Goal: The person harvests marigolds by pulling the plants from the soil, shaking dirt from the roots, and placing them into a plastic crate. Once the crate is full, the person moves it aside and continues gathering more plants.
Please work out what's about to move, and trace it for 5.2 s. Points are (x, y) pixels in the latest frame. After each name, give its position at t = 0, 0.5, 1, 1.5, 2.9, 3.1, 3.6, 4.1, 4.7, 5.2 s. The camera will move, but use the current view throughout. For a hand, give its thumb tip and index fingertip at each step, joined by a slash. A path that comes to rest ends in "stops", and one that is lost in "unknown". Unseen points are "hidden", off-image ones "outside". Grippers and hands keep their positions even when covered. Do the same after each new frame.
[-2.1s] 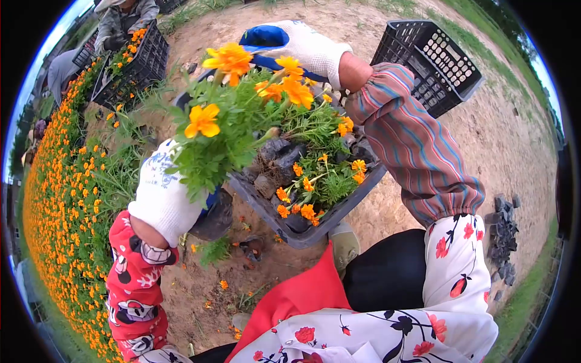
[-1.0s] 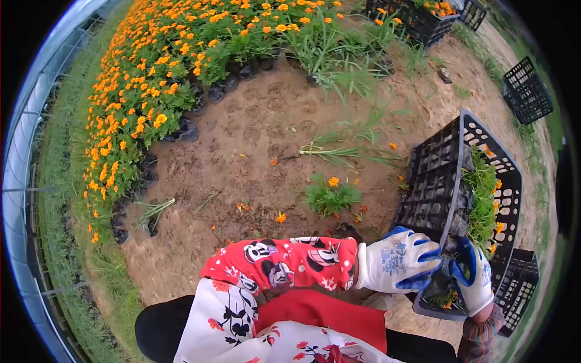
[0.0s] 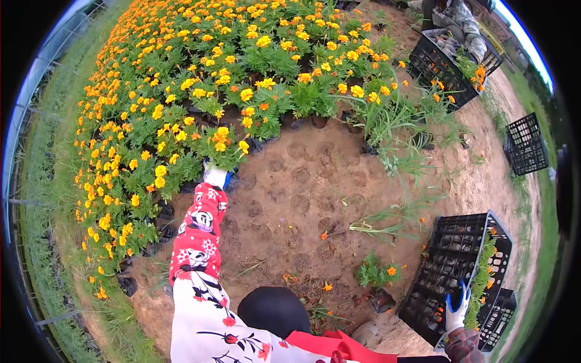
orange marigold bunch in black pots: (222, 152) (261, 219) (354, 286) (230, 169) (498, 262) (527, 250) (503, 262) (478, 252) (488, 255) (488, 255)
orange marigold bunch in black pots: hidden hidden hidden hidden hidden hidden hidden hidden (257, 122) (292, 179)
left hand: (228, 165)/(223, 157) (260, 218)/(259, 205) (336, 256)/(337, 245) (239, 168)/(234, 161) (466, 233)/(467, 217) (505, 246)/(503, 237) (501, 288)/(505, 279) (334, 211)/(322, 204) (268, 140)/(259, 129) (302, 192)/(300, 189)
right hand: (451, 299)/(462, 280) (437, 281)/(446, 266) (369, 287)/(369, 277) (366, 273)/(368, 250) (504, 278)/(508, 261) (502, 275)/(521, 256) (504, 268)/(513, 256) (489, 256)/(494, 244) (416, 253)/(417, 237) (322, 191)/(332, 177)

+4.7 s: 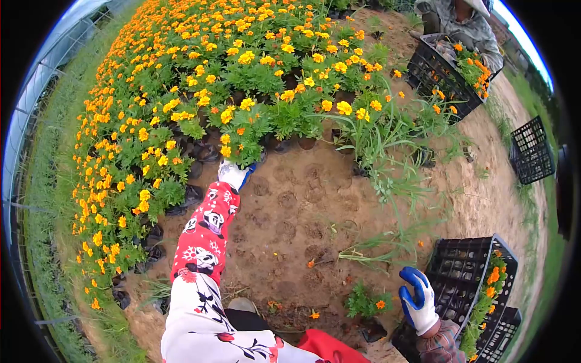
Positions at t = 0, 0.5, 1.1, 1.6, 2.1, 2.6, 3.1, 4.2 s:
orange marigold bunch in black pots: (241, 143) (276, 203) (273, 213) (273, 136) (282, 180) (312, 221) (302, 191) (508, 282)
left hand: (252, 163)/(244, 151) (284, 220)/(283, 216) (267, 216)/(268, 209) (264, 149)/(259, 134) (274, 186)/(272, 167) (293, 224)/(299, 210) (281, 200)/(283, 187) (442, 307)/(462, 286)
right hand: (405, 290)/(408, 273) (294, 226)/(305, 211) (295, 238)/(296, 227) (316, 266)/(319, 250) (326, 251)/(326, 241) (320, 252)/(325, 238) (322, 249)/(321, 238) (508, 317)/(514, 307)

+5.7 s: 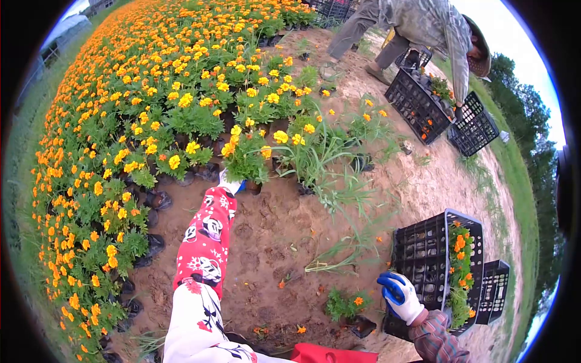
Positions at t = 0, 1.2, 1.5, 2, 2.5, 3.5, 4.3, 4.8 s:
leafy marigold bunch in black pots: (246, 158) (396, 264) (427, 248) (483, 299) (451, 302) (460, 312) stops
yellow-orange potted marigold bunch: hidden hidden hidden hidden (283, 225) (210, 156) (383, 277) (366, 285)
left hand: (239, 175)/(238, 168) (408, 299)/(405, 291) (436, 283)/(430, 276) (475, 310)/(483, 295) (293, 308)/(288, 298) (220, 165)/(199, 164) (367, 297)/(370, 293) (342, 290)/(345, 284)
right hand: (386, 291)/(382, 282) (408, 308)/(406, 284) (431, 298)/(430, 281) (485, 299)/(494, 289) (454, 313)/(455, 305) (384, 303)/(381, 291) (402, 300)/(415, 283) (423, 299)/(432, 278)

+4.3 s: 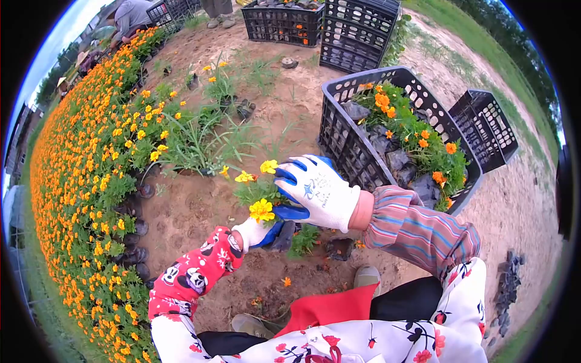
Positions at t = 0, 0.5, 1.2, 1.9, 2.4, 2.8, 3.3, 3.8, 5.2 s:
yellow-orange potted marigold bunch: (263, 200) (272, 215) (320, 240) (268, 162) (386, 64) (381, 103) (377, 98) stops
left hand: (284, 224)/(291, 217) (270, 229)/(273, 222) (317, 248)/(323, 230) (259, 179)/(263, 162) (380, 78)/(369, 72) (365, 119)/(350, 111) (286, 172)/(279, 165) (175, 208)/(173, 209) (181, 175)/(179, 168)
right hand: (285, 212)/(284, 187) (323, 195)/(308, 168) (320, 236)/(314, 225) (456, 115)/(454, 104) (434, 156)/(434, 137) (436, 157)/(433, 145) (370, 145)/(362, 114) (363, 117)/(361, 99) (331, 133)/(331, 104)

